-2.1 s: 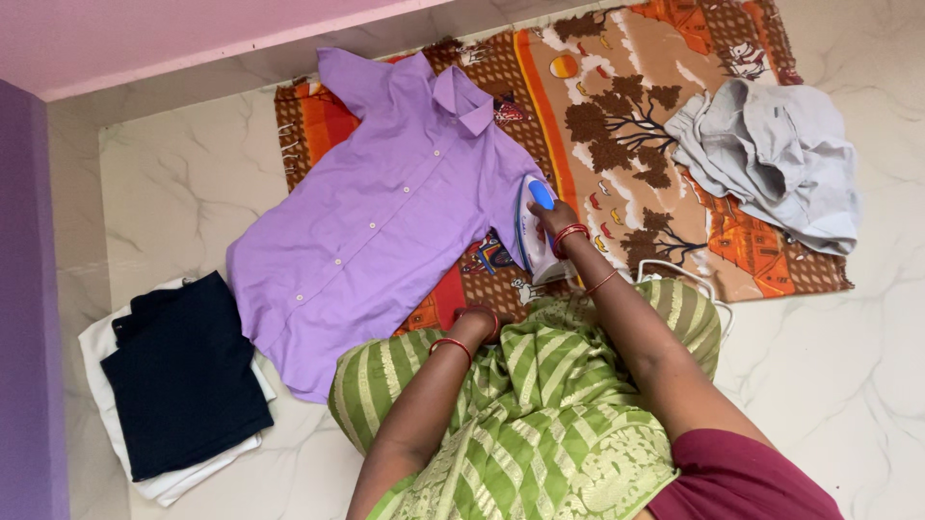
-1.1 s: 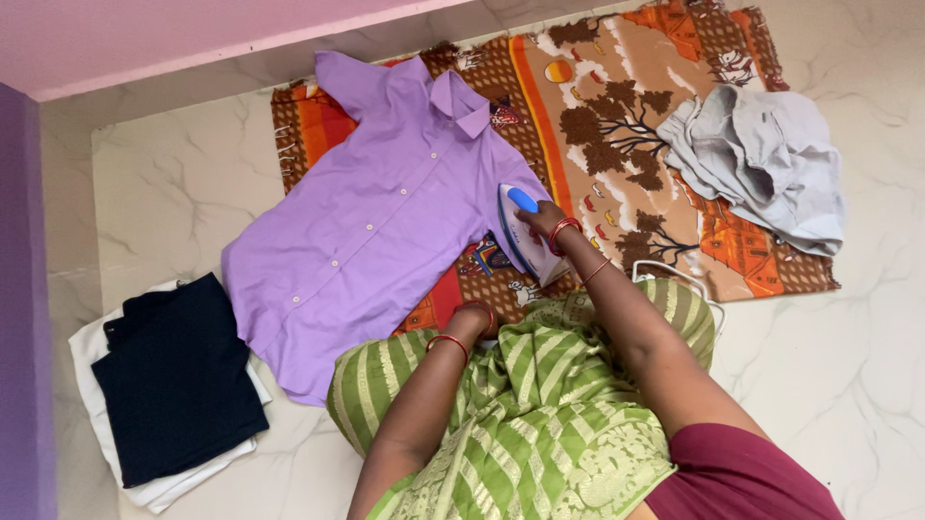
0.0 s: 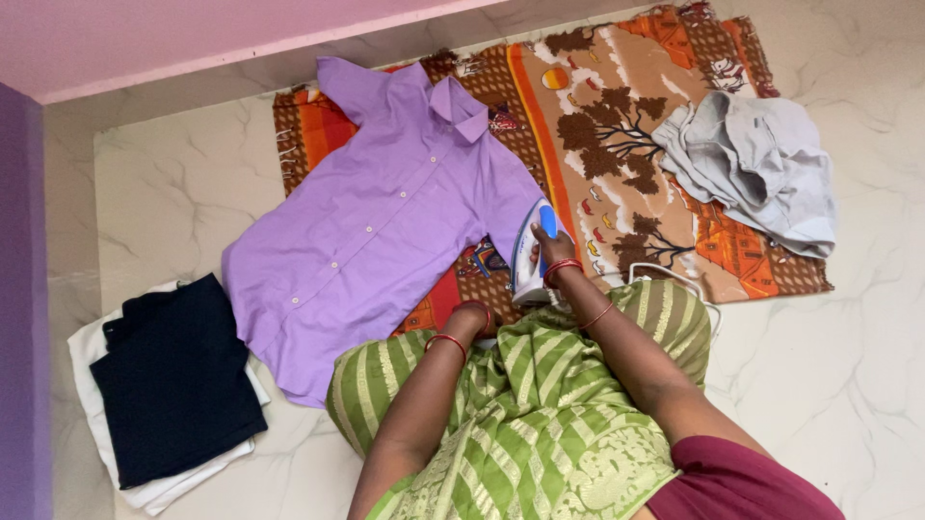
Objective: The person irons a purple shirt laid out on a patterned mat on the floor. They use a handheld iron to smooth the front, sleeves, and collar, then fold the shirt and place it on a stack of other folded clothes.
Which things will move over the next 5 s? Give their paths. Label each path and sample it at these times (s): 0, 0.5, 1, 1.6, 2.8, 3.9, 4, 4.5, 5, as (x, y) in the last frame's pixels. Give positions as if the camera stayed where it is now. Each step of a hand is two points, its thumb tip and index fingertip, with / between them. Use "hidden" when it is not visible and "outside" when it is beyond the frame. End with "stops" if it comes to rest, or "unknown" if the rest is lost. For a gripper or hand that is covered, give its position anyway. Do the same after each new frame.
blue and white iron: (538, 253) (543, 237) (549, 247) (617, 223) (641, 227) (627, 218) (608, 201) (496, 173) (495, 168)
right hand: (534, 226)/(537, 239) (535, 211)/(542, 227) (544, 225)/(553, 238) (621, 195)/(636, 213) (590, 220)/(588, 217) (619, 218)/(644, 201) (606, 212)/(626, 183) (490, 163)/(502, 143) (491, 157)/(502, 136)

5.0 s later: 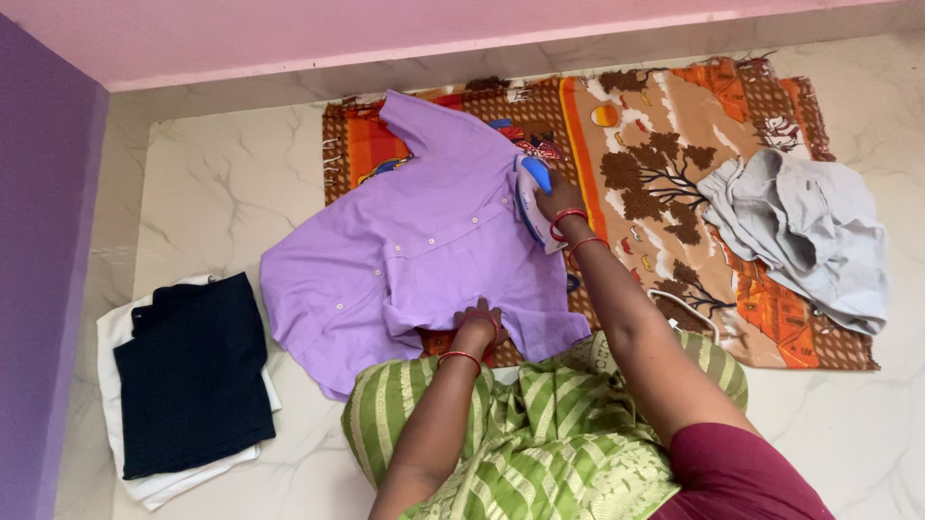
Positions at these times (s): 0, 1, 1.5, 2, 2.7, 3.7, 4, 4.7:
blue and white iron: (538, 202) (528, 208) (530, 204) (519, 214) (517, 223) (533, 208) (540, 208) (560, 256)
right hand: (535, 190)/(548, 171) (522, 184)/(535, 172) (534, 205)/(550, 186) (522, 206)/(535, 187) (519, 213)/(531, 198) (533, 200)/(554, 189) (539, 195)/(559, 186) (560, 248)/(580, 231)

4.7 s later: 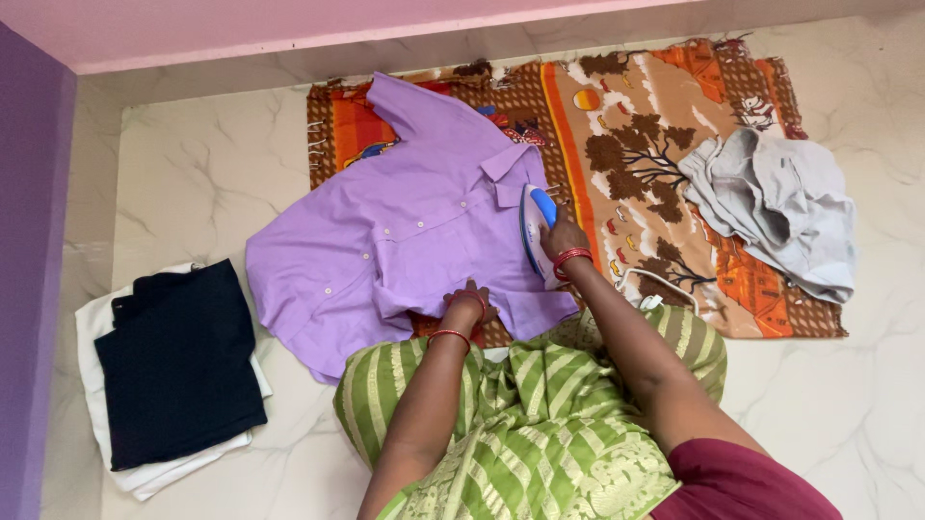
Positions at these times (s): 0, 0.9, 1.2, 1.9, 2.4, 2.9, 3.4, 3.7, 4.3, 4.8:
purple button-up shirt: (408, 228) (408, 228) (408, 228) (408, 228) (408, 228) (408, 228) (396, 227) (401, 220) (391, 224) (343, 236)
blue and white iron: (542, 234) (536, 246) (534, 262) (541, 266) (548, 255) (654, 252) (688, 274) stops
left hand: (497, 312)/(484, 292) (495, 311)/(484, 291) (500, 323)/(500, 294) (500, 334)/(504, 312) (505, 328)/(493, 308) (506, 318)/(493, 301) (486, 299)/(476, 286) (471, 304)/(461, 288) (486, 303)/(455, 254) (344, 257)/(357, 233)
right hand: (542, 226)/(561, 208) (537, 238)/(555, 222) (537, 255)/(554, 234) (544, 260)/(558, 237) (552, 246)/(567, 223) (654, 244)/(679, 229) (558, 282)/(567, 259) (539, 307)/(552, 289) (504, 295)/(502, 295) (501, 333)/(502, 299)

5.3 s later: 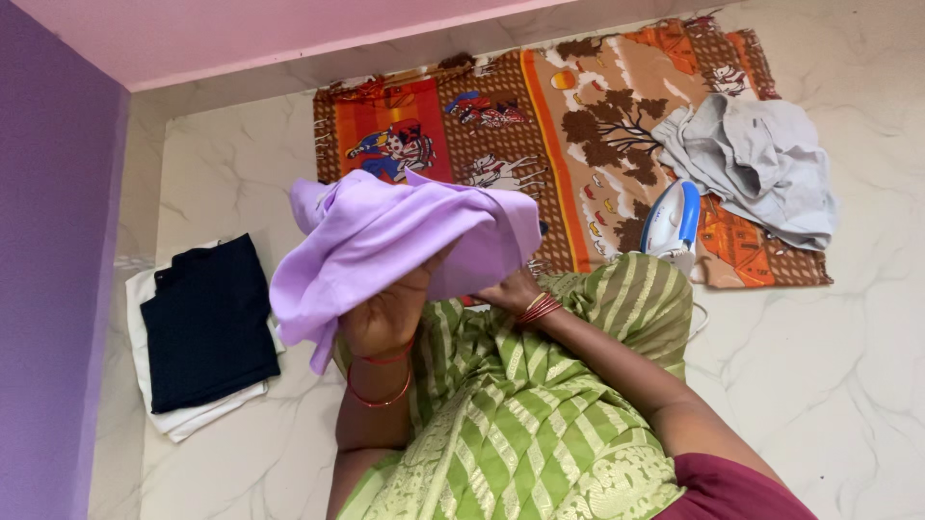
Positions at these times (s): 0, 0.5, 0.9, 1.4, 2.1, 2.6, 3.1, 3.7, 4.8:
purple button-up shirt: (402, 243) (424, 242) (460, 228) (576, 98) (438, 161) (435, 165) stops
left hand: (342, 273)/(373, 203) (336, 284)/(370, 202) (397, 256)/(429, 192) (424, 12)/(447, 17) (367, 223)/(358, 224) (482, 323)/(489, 301) (479, 325)/(482, 308) (484, 322)/(494, 299) outside
right hand: (462, 291)/(476, 226) (513, 266)/(496, 244) (494, 286)/(487, 273) (793, 194)/(782, 188) (456, 333)/(443, 317) (528, 258)/(524, 254) (511, 274)/(503, 263) (493, 287)/(480, 273) (497, 289)/(498, 280)

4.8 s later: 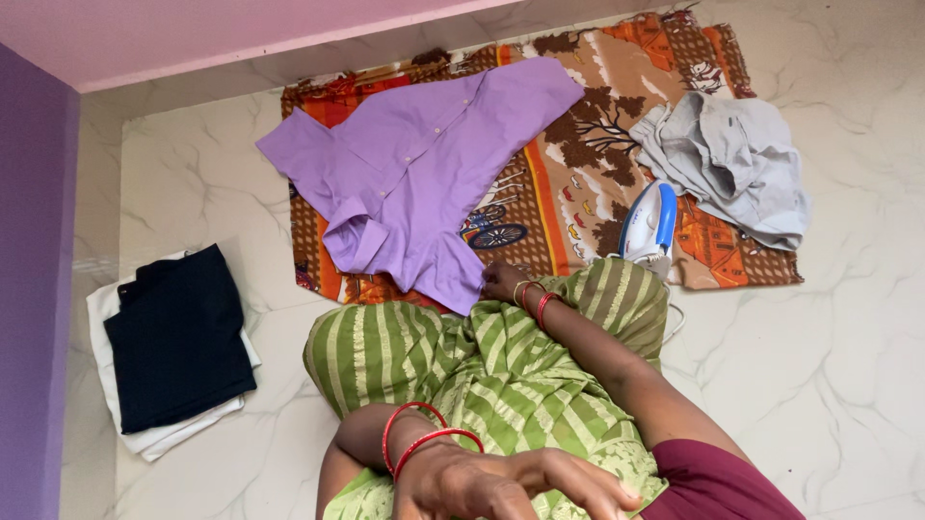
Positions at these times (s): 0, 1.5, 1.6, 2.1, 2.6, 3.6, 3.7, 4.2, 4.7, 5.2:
purple button-up shirt: (412, 165) (434, 171) (438, 181) (460, 213) (499, 237) (500, 143) (503, 155) stops
blue and white iron: (649, 225) (649, 225) (649, 225) (649, 225) (649, 225) (649, 225) (649, 225) (663, 215) (705, 209) (614, 191)
left hand: outside (425, 257)/(427, 243) (408, 261)/(413, 253) (330, 299)/(306, 292) (283, 273)/(268, 258) (396, 252)/(403, 239) (399, 259)/(406, 245) (405, 284)/(398, 273) (411, 266)/(398, 256) (435, 260)/(426, 246)
right hand: (482, 288)/(483, 279) (502, 197)/(478, 216) (529, 174)/(507, 183) (615, 162)/(613, 161) (740, 138)/(717, 145) (647, 179)/(647, 173) (649, 185)/(649, 181) (662, 209)/(702, 186) (698, 217)/(719, 218) (611, 188)/(633, 184)

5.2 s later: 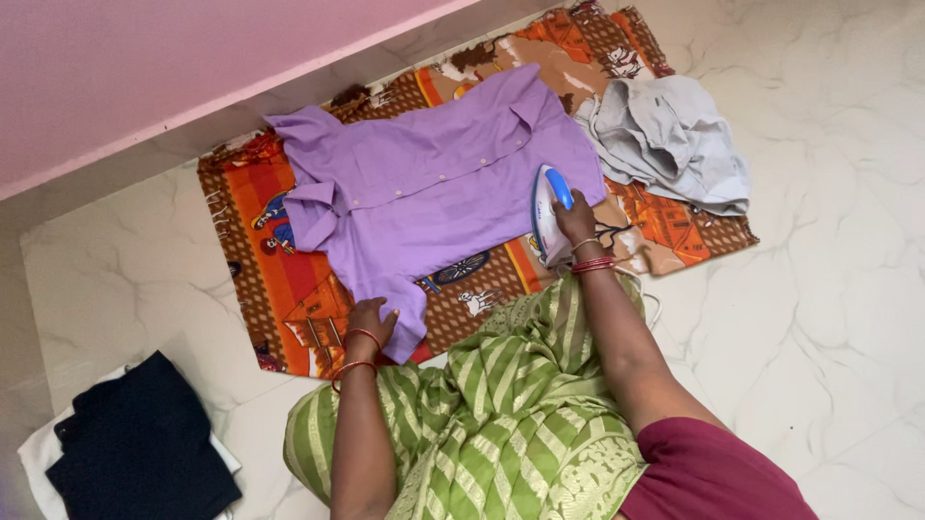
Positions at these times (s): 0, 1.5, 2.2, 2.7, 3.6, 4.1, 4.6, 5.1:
blue and white iron: (554, 214) (545, 168) (481, 200) (466, 230) (463, 214) (472, 213) (480, 209) (487, 206)
left hand: (398, 312)/(385, 299) (418, 322)/(409, 300) stops
right hand: (552, 196)/(572, 186) (551, 152)/(573, 141) (492, 200)/(503, 178) (468, 219)/(473, 226) (469, 199)/(471, 208) (479, 195)/(481, 202) (486, 190)/(488, 199) (496, 184)/(497, 193)

